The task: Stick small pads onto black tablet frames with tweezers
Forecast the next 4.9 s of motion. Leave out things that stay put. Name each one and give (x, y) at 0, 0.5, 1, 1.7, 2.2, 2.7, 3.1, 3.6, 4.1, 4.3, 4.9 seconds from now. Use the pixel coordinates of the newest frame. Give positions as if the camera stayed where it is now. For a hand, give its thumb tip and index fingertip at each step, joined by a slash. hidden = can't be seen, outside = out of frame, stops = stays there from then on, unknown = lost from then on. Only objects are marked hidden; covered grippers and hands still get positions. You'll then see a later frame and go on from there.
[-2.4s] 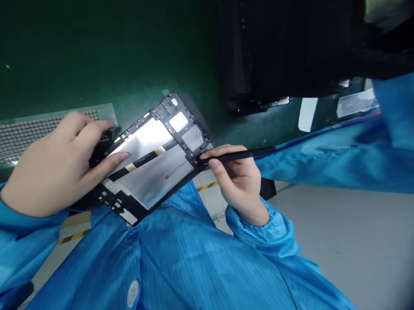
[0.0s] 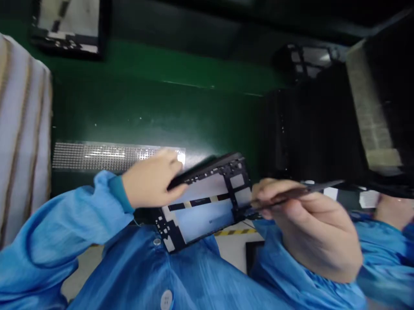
black tweezers: (291, 195) (193, 147) (195, 147) (193, 195) (195, 152) (204, 157) (207, 189) (196, 159) (210, 152) (242, 170) (238, 179)
black tablet frame: (204, 203) (194, 201) stops
left hand: (185, 183)/(180, 179) (165, 156)/(167, 155) (161, 158)/(166, 154) (165, 162)/(167, 158) (166, 162)/(168, 160) (164, 159)/(168, 155) (164, 158)/(165, 155) (164, 158)/(168, 155) (164, 157)/(170, 157) (169, 160)/(169, 160) (169, 162)/(168, 156)
right hand: (275, 196)/(263, 200) (177, 159)/(178, 155) (182, 162)/(181, 160) (177, 192)/(174, 182) (177, 163)/(178, 160) (185, 169)/(185, 165) (184, 188)/(185, 182) (180, 167)/(178, 163) (192, 162)/(191, 160) (222, 167)/(223, 165) (211, 179)/(212, 171)

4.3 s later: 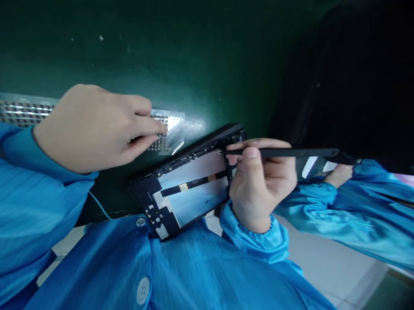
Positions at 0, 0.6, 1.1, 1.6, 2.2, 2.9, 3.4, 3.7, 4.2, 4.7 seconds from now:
black tweezers: (281, 152) (274, 168) (222, 184) (225, 178) (213, 201) (208, 127) (206, 126) (244, 114) (277, 153) (295, 136)
left hand: (158, 132)/(156, 129) (159, 136)/(155, 124) (154, 134)/(155, 128) (153, 132)/(153, 129) (159, 134)/(155, 127) (155, 135)/(153, 130) (157, 132)/(150, 124) (158, 132)/(149, 121) unknown
right hand: (245, 144)/(247, 142) (223, 161)/(230, 152) (183, 181)/(185, 170) (190, 174)/(196, 168) (178, 186)/(183, 179) (176, 147)/(173, 142) (174, 142)/(170, 138) (202, 130)/(202, 132) (240, 146)/(246, 142) (237, 138)/(240, 133)

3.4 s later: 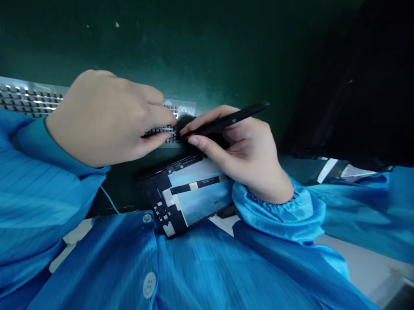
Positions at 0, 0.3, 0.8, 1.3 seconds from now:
black tweezers: (225, 121) (273, 109) (302, 155) (331, 136)
right hand: (188, 139)/(184, 133) (221, 126)/(221, 128) (260, 145)/(267, 141) (259, 137)/(262, 131)

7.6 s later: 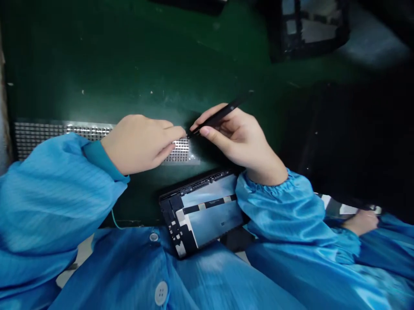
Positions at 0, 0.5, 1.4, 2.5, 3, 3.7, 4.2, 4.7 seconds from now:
black tweezers: (220, 114) (258, 123) (221, 143) (239, 206) (222, 132) (294, 181) (276, 189) (224, 135)
left hand: (171, 142)/(176, 137) (173, 142)/(174, 136) (172, 148)/(176, 143) (175, 149)/(175, 143) (174, 149)/(175, 145) (184, 151)/(179, 143) (182, 151)/(179, 141) (180, 150)/(176, 145)
right hand: (197, 134)/(195, 125) (223, 142)/(223, 137) (201, 156)/(200, 150) (209, 195)/(213, 192) (198, 146)/(199, 140) (261, 171)/(262, 169) (241, 179)/(244, 173) (196, 152)/(197, 143)

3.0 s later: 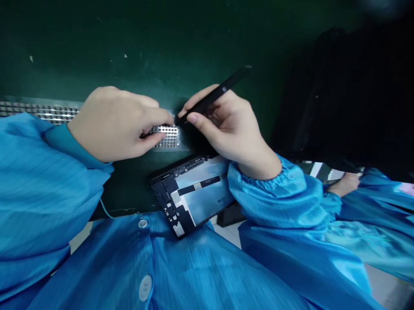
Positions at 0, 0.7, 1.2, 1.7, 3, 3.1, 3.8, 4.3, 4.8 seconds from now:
black tweezers: (213, 96) (295, 146) (275, 159) (216, 100) (214, 107) (214, 107) (306, 190) (297, 203) hidden
black tablet frame: (201, 189) (201, 189) (201, 189) (201, 189) (201, 189) (201, 189) (217, 184) (228, 185) (230, 198)
left hand: (160, 127)/(162, 124) (171, 126)/(166, 122) (168, 128)/(166, 118) (166, 127)/(164, 124) (166, 126)/(165, 120) (166, 126)/(166, 121) (206, 175)/(170, 145) (212, 199)/(179, 163) (217, 210)/(184, 178)
right hand: (185, 115)/(187, 111) (258, 140)/(260, 138) (236, 153)/(239, 145) (183, 124)/(185, 116) (179, 133)/(187, 122) (175, 132)/(185, 119) (282, 185)/(278, 184) (266, 196)/(270, 195) (222, 229)/(234, 219)

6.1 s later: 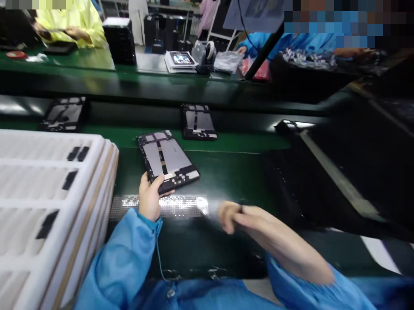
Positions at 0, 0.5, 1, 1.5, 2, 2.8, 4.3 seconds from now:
black tweezers: hidden (294, 226) (218, 199) (244, 220) (244, 243) (227, 201) (255, 208)
black tablet frame: (167, 160) (246, 262) (238, 259) stops
left hand: (162, 169)/(162, 167) (220, 222)/(207, 219) (193, 207)/(194, 205) (201, 212)/(195, 207) (202, 214)/(197, 209) (197, 210)/(196, 207) (199, 209)/(198, 207)
right hand: (229, 210)/(228, 235) (264, 228)/(263, 224) (208, 209)/(206, 205) (230, 223)/(229, 217) (227, 241)/(226, 232) (217, 210)/(217, 208) (242, 209)/(241, 210)

